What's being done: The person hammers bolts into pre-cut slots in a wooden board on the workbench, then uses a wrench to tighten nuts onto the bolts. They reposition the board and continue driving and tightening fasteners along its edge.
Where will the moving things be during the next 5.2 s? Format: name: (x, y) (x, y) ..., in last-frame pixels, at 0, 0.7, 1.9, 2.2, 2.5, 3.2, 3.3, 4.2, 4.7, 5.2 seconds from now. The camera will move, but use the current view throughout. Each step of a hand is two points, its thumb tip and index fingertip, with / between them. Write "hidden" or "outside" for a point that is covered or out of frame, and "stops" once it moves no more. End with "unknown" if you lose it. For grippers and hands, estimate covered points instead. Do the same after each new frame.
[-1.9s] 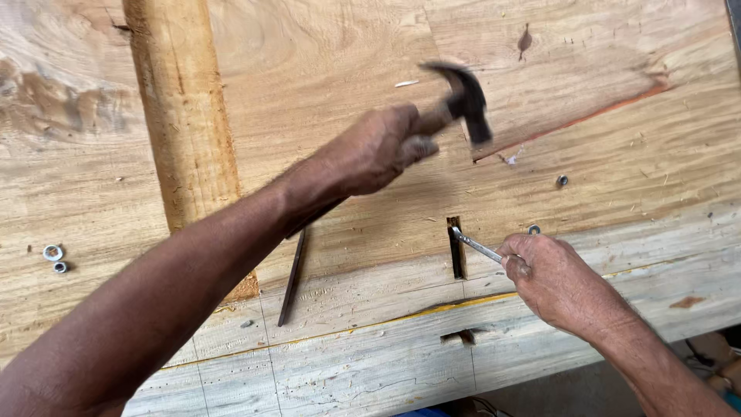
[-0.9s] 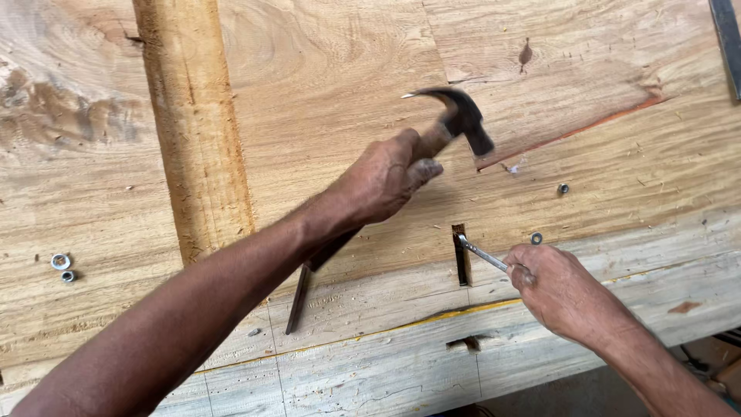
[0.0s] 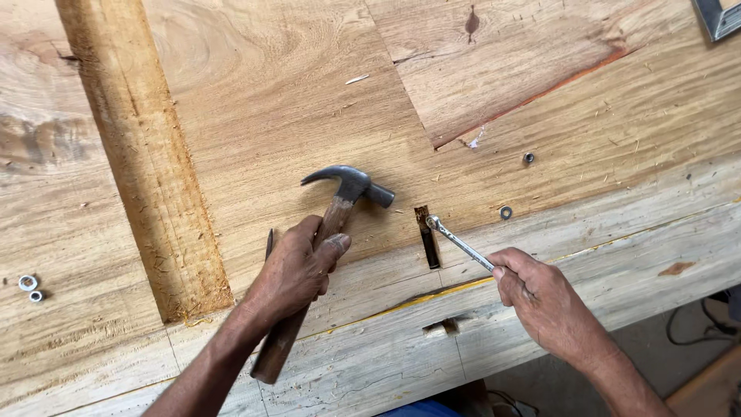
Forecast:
claw hammer with wooden handle: (331, 225) (358, 319) (363, 331) (350, 335) (330, 306) (299, 267) (301, 255) (345, 83) (335, 99) (346, 53)
silver combination wrench: (475, 255) (477, 228) (461, 207) (466, 229) (538, 217) (444, 158) (443, 163) (434, 167) (437, 161) (428, 169)
left hand: (348, 239)/(336, 251) (369, 344)/(350, 330) (377, 351)/(355, 354) (370, 350)/(351, 353) (349, 327)/(333, 330) (313, 289)/(301, 291) (316, 280)/(304, 281) (355, 102)/(344, 99) (341, 117)/(336, 114) (347, 63)/(344, 79)
right hand: (496, 272)/(490, 268) (489, 255)/(494, 245) (476, 232)/(475, 213) (491, 252)/(480, 241) (540, 247)/(524, 230) (434, 178)/(440, 181) (432, 181)/(441, 186) (425, 156)/(444, 162) (434, 149)/(437, 152) (422, 155)/(427, 163)

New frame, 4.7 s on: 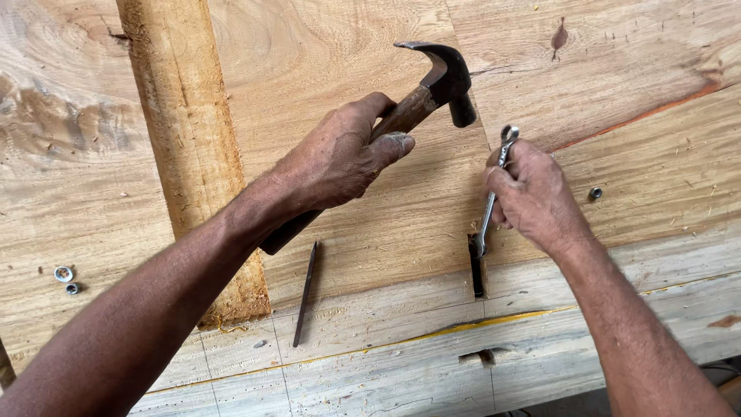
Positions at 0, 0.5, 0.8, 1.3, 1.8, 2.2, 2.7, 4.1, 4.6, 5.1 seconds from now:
claw hammer with wooden handle: (403, 116) (428, 70) (433, 90) (438, 12) (447, 76) (452, 1) (455, 75) (452, 65) outside (447, 8)
silver combination wrench: (494, 189) (484, 197) (479, 196) stops
left hand: (410, 140)/(398, 131) (432, 83)/(417, 97) (436, 99)/(412, 108) (440, 40)/(428, 49) (453, 79)/(432, 100) (451, 33)/(436, 49) (458, 77)/(434, 90) (471, 57)/(439, 72) (456, 24)/(443, 39) (441, 22)/(424, 43)
right hand: (492, 175)/(495, 179) (479, 181)/(483, 189) (476, 177)/(478, 184) (475, 174)/(479, 178) (476, 178)/(480, 184) (473, 176)/(481, 178) (474, 176)/(478, 186) (474, 175)/(483, 180) stops

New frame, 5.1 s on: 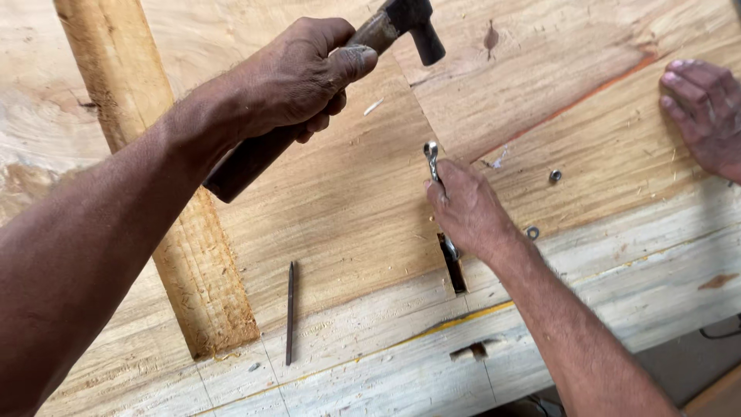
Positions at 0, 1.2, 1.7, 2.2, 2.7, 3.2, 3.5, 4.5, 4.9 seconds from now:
claw hammer with wooden handle: (368, 39) (308, 87) (385, 74) (381, 109) (361, 16) (385, 100) (379, 93) (382, 39) (358, 1)
left hand: (362, 53)/(357, 71) (401, 26)/(389, 58) (380, 78)/(366, 107) (379, 91)/(368, 109) (371, 57)/(363, 82) (382, 90)/(365, 113) (377, 97)/(362, 118) (378, 55)/(370, 82) (378, 72)/(367, 100)
right hand: (431, 179)/(445, 184) (438, 185)/(447, 190) (439, 187)/(447, 193) (436, 183)/(446, 186) (436, 182)/(446, 183) (437, 187)/(446, 190) (438, 189)/(448, 193) (438, 192)/(446, 202) (437, 194)/(445, 199)

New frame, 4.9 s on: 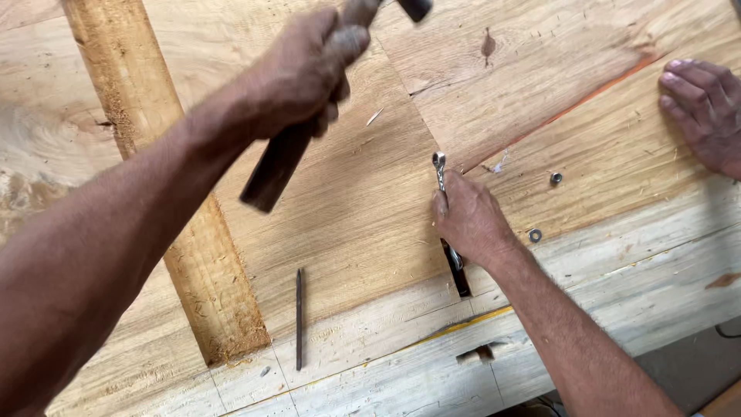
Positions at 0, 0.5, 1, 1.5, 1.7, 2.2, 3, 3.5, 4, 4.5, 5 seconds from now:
claw hammer with wooden handle: (353, 19) (380, 81) (381, 127) (354, 44) (376, 106) (382, 92) (391, 121) (370, 48) (361, 110) (381, 94) (394, 112)
silver combination wrench: (446, 207) (445, 208) (442, 210) (432, 203) (430, 202) (428, 202) (424, 205) (421, 204) (421, 200) (433, 201) (434, 204)
left hand: (375, 86)/(365, 112) (382, 91)/(370, 116) (381, 116)/(365, 137) (374, 70)/(366, 99) (388, 109)/(362, 134) (393, 115)/(368, 133) (400, 123)/(369, 151) (375, 83)/(362, 111) (358, 113)/(343, 135) (381, 105)/(371, 124) (396, 117)/(384, 138)
right hand: (439, 199)/(446, 204) (440, 202)/(447, 203) (435, 201)/(442, 201) (427, 200)/(433, 196) (430, 197)/(434, 196) (425, 202)/(428, 194) (428, 202)/(426, 193) (423, 194)/(421, 191) (424, 198)/(420, 189) (434, 194)/(435, 198) (433, 194)/(435, 189)

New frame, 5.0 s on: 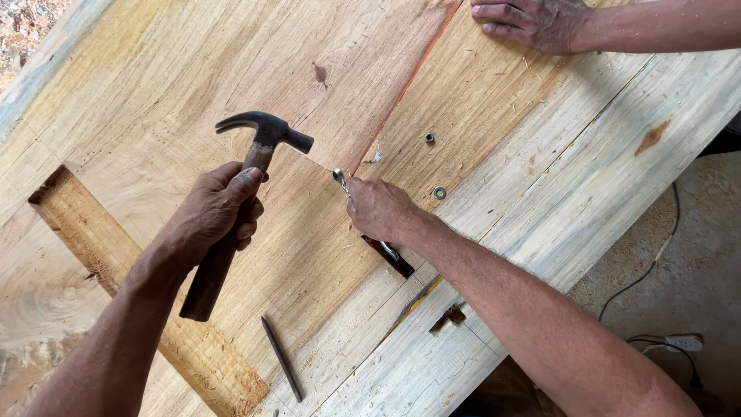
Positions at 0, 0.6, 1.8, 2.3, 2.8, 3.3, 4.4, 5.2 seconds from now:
claw hammer with wooden handle: (255, 164) (257, 175) (251, 174) (261, 181) (234, 153) (247, 165) (264, 186) (242, 168)
left hand: (255, 168)/(263, 187) (258, 180)/(265, 199) (256, 170)/(255, 195) (257, 178)/(256, 202) (243, 169)/(251, 190) (252, 167)/(258, 188) (253, 181)/(256, 203) (250, 170)/(253, 191)

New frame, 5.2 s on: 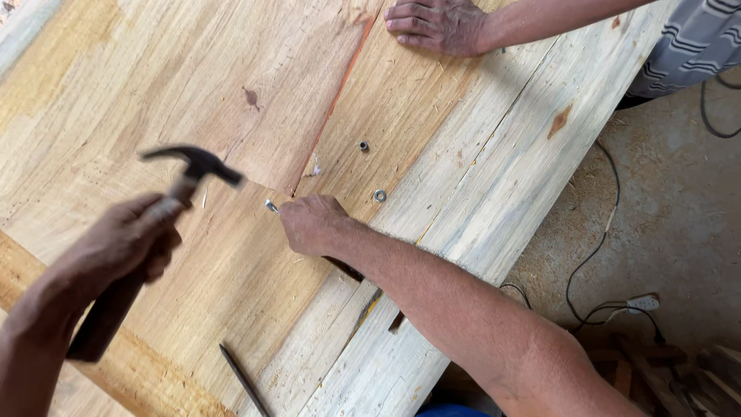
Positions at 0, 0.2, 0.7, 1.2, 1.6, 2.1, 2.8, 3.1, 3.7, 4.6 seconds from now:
claw hammer with wooden handle: (176, 197) (201, 211) (177, 197) (196, 209) (219, 294) (246, 323) (246, 329) stops
silver combination wrench: (301, 232) (302, 232) (303, 234) (309, 235) (383, 204) (435, 227) stops
thin dark metal punch: (244, 381) (244, 381) (244, 381) (244, 381) (244, 381) (244, 381) (244, 381) (248, 362) (386, 331) (388, 323)
left hand: (184, 198)/(192, 218) (199, 209)/(204, 235) (188, 212)/(197, 231) (196, 213)/(205, 234) (227, 296)/(242, 297) (304, 357)/(270, 342) (312, 374)/(299, 363) (260, 373)/(259, 369) (388, 350)/(388, 343) (396, 335)/(391, 342)
right hand: (298, 228)/(299, 223) (300, 232)/(301, 226) (299, 236)/(301, 226) (302, 233)/(302, 224) (379, 181)/(386, 188) (432, 294)/(435, 283) (445, 294)/(436, 282) (493, 274)/(484, 265) (466, 218)/(458, 208) (455, 224)/(447, 214)

